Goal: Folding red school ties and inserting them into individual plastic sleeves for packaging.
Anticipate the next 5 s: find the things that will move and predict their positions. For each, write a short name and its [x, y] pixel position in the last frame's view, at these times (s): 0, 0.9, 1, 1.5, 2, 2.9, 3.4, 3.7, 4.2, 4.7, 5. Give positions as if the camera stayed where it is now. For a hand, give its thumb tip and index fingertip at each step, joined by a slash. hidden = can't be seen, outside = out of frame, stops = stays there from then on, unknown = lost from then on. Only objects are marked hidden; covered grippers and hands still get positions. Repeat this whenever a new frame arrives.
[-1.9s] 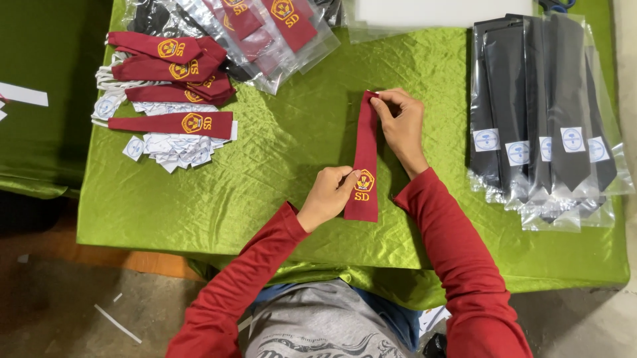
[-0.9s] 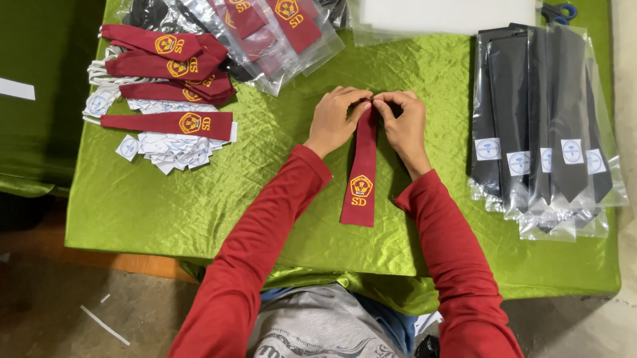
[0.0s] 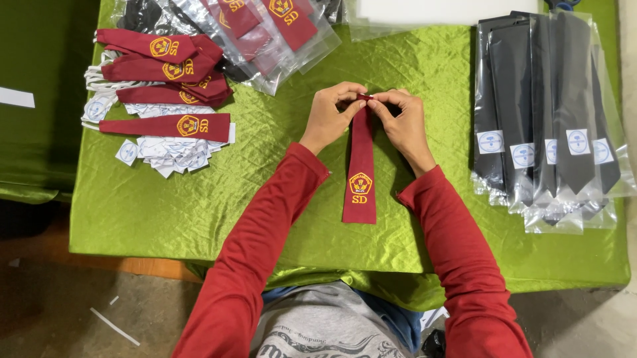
left hand: [364, 102]/[368, 90] [363, 104]/[363, 94] [360, 101]/[361, 93] [359, 137]/[366, 105] [357, 244]/[369, 219] [357, 106]/[351, 108] [366, 108]/[365, 92] [365, 114]/[363, 111] [360, 153]/[361, 144] [349, 174]/[345, 163] [348, 172]/[350, 175]
right hand: [369, 101]/[369, 99] [371, 101]/[372, 100] [372, 101]/[372, 100] [367, 109]/[368, 97] [362, 107]/[366, 101] [363, 112]/[364, 103] [366, 101]/[369, 95] [367, 100]/[369, 94] [372, 94]/[375, 88] [368, 97]/[370, 92] [369, 99]/[371, 93]

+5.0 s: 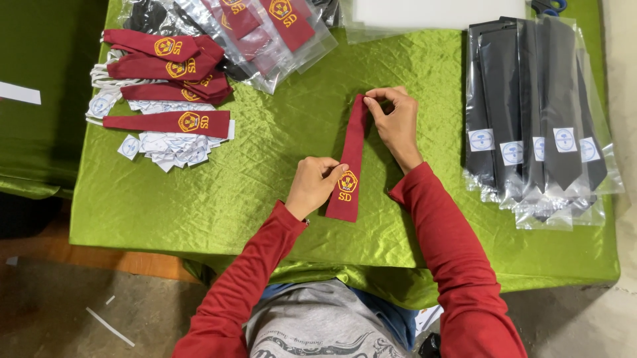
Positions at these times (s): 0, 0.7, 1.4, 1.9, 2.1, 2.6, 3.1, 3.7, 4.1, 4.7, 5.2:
clear plastic sleeve: hidden hidden hidden hidden hidden hidden [425, 15] outside [367, 16] [347, 26] [344, 31]
left hand: [345, 169]/[347, 171] [347, 132]/[351, 117] [350, 202]/[367, 181] [354, 112]/[360, 116] [341, 75]/[348, 80] [339, 77]/[347, 86] [339, 78]/[346, 88] [344, 72]/[316, 38] [356, 86]/[355, 81] [343, 77]/[334, 57] [347, 81]/[337, 58]
right hand: [366, 98]/[368, 93] [364, 104]/[368, 94] [363, 102]/[365, 99] [365, 101]/[367, 97] [371, 93]/[370, 93] [389, 51]/[375, 35] [369, 51]/[377, 50] outside outside [357, 87]/[363, 62] [368, 84]/[370, 83]

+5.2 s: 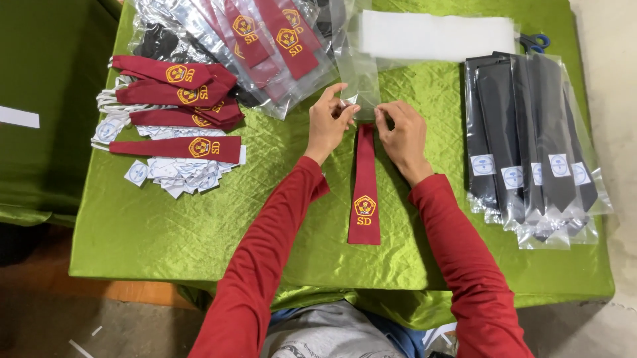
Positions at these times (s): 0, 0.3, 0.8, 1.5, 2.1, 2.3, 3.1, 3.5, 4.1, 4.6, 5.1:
red school tie with SD emblem: [365, 185] [365, 185] [365, 185] [365, 185] [364, 185] [363, 183] [359, 176] [357, 173] [360, 172] [360, 179] [334, 114]
clear plastic sleeve: [354, 62] [361, 65] [359, 66] [359, 90] [360, 132] [358, 154] [358, 169] [357, 172] [360, 174] [358, 190] [332, 124]
left hand: [357, 107]/[346, 86] [360, 112]/[350, 86] [361, 126]/[337, 95] [366, 176]/[356, 165] [361, 243]/[353, 229] [359, 240]/[355, 224] [356, 233]/[351, 231] [354, 231]/[353, 231] [358, 238]/[363, 235] [331, 222]/[325, 204] [336, 131]/[306, 74]
right hand: [376, 110]/[378, 110] [376, 111]/[382, 114] [375, 121]/[384, 127] [377, 152]/[384, 157] [381, 192]/[384, 192] [379, 225]/[380, 225] [366, 240]/[370, 240] [367, 235]/[367, 233] [363, 230]/[367, 230] [373, 239]/[373, 241] [367, 263]/[375, 241]

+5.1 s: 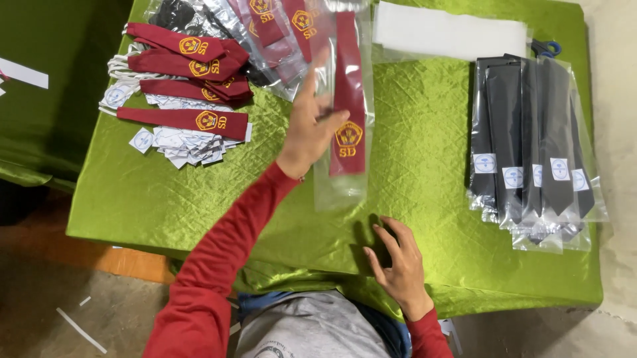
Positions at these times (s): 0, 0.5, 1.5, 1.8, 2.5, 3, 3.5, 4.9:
red school tie with SD emblem: [348, 94] [316, 17] stops
clear plastic sleeve: [344, 107] [318, 28] stops
red school tie with SD emblem and white elastic: [183, 119] [183, 119] [183, 118] [185, 119] [355, 134] [378, 136] [388, 130] [383, 134]
left hand: [348, 112]/[325, 51] [290, 27]/outside [250, 122]/[226, 117] [239, 136]/[232, 134] [384, 161]/[375, 130] [325, 137]/[317, 127] [300, 101]/[295, 113] [335, 138]/[317, 131]
right hand: [366, 248]/[375, 227] [375, 232]/[378, 230] [373, 233]/[376, 230] [371, 218]/[375, 202] [404, 134]/[399, 146] [426, 135]/[432, 142] [435, 137]/[442, 143] [411, 142]/[421, 124]

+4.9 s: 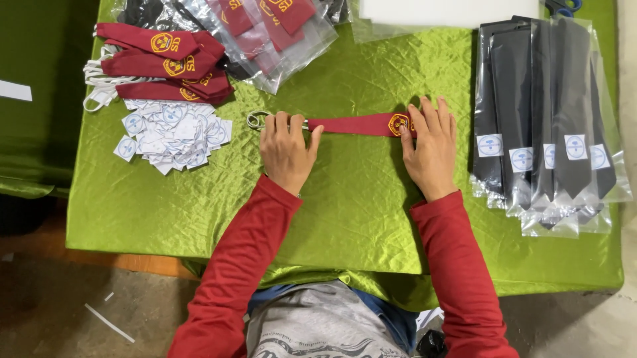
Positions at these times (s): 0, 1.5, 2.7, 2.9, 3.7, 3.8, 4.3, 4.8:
red school tie with SD emblem and white elastic: [366, 125] [359, 141] [369, 150] [357, 155] [352, 162] [353, 160] stops
left hand: [320, 130]/[299, 125] [364, 138]/[369, 130] [366, 164]/[358, 179] [356, 166]/[364, 160] [361, 150]/[366, 122] [363, 150]/[366, 122] [361, 200]/[369, 165] [363, 159]/[374, 133]
right hand: [402, 128]/[412, 107] [387, 76]/[382, 73] [401, 74]/[394, 70] [382, 83]/[380, 80] [370, 99]/[369, 93] [372, 97]/[370, 90] [367, 104]/[366, 100] [367, 104]/[364, 98]

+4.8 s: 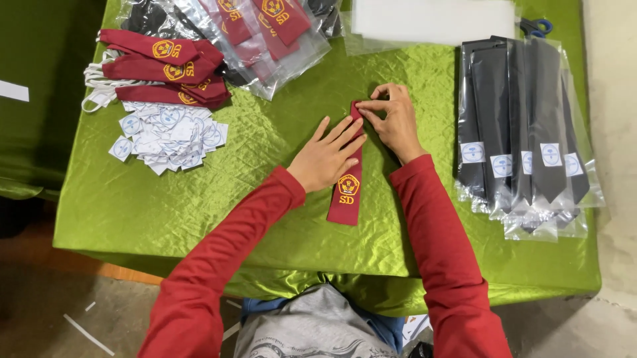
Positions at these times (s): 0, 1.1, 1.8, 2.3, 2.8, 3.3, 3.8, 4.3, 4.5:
left hand: [357, 161]/[367, 137] [352, 113]/[353, 98] [351, 119]/[345, 86] [356, 186]/[371, 182] [358, 184]/[358, 169] [366, 174]/[346, 166] [359, 164]/[342, 161] [349, 163]/[356, 153] [349, 165]/[354, 161]
right hand: [361, 110]/[358, 105] [358, 103]/[361, 104] [345, 109]/[349, 103] [366, 91]/[369, 92] [358, 104]/[364, 102] [360, 102]/[366, 104] [362, 100]/[365, 100] [365, 106]/[366, 95] [365, 106]/[366, 98]

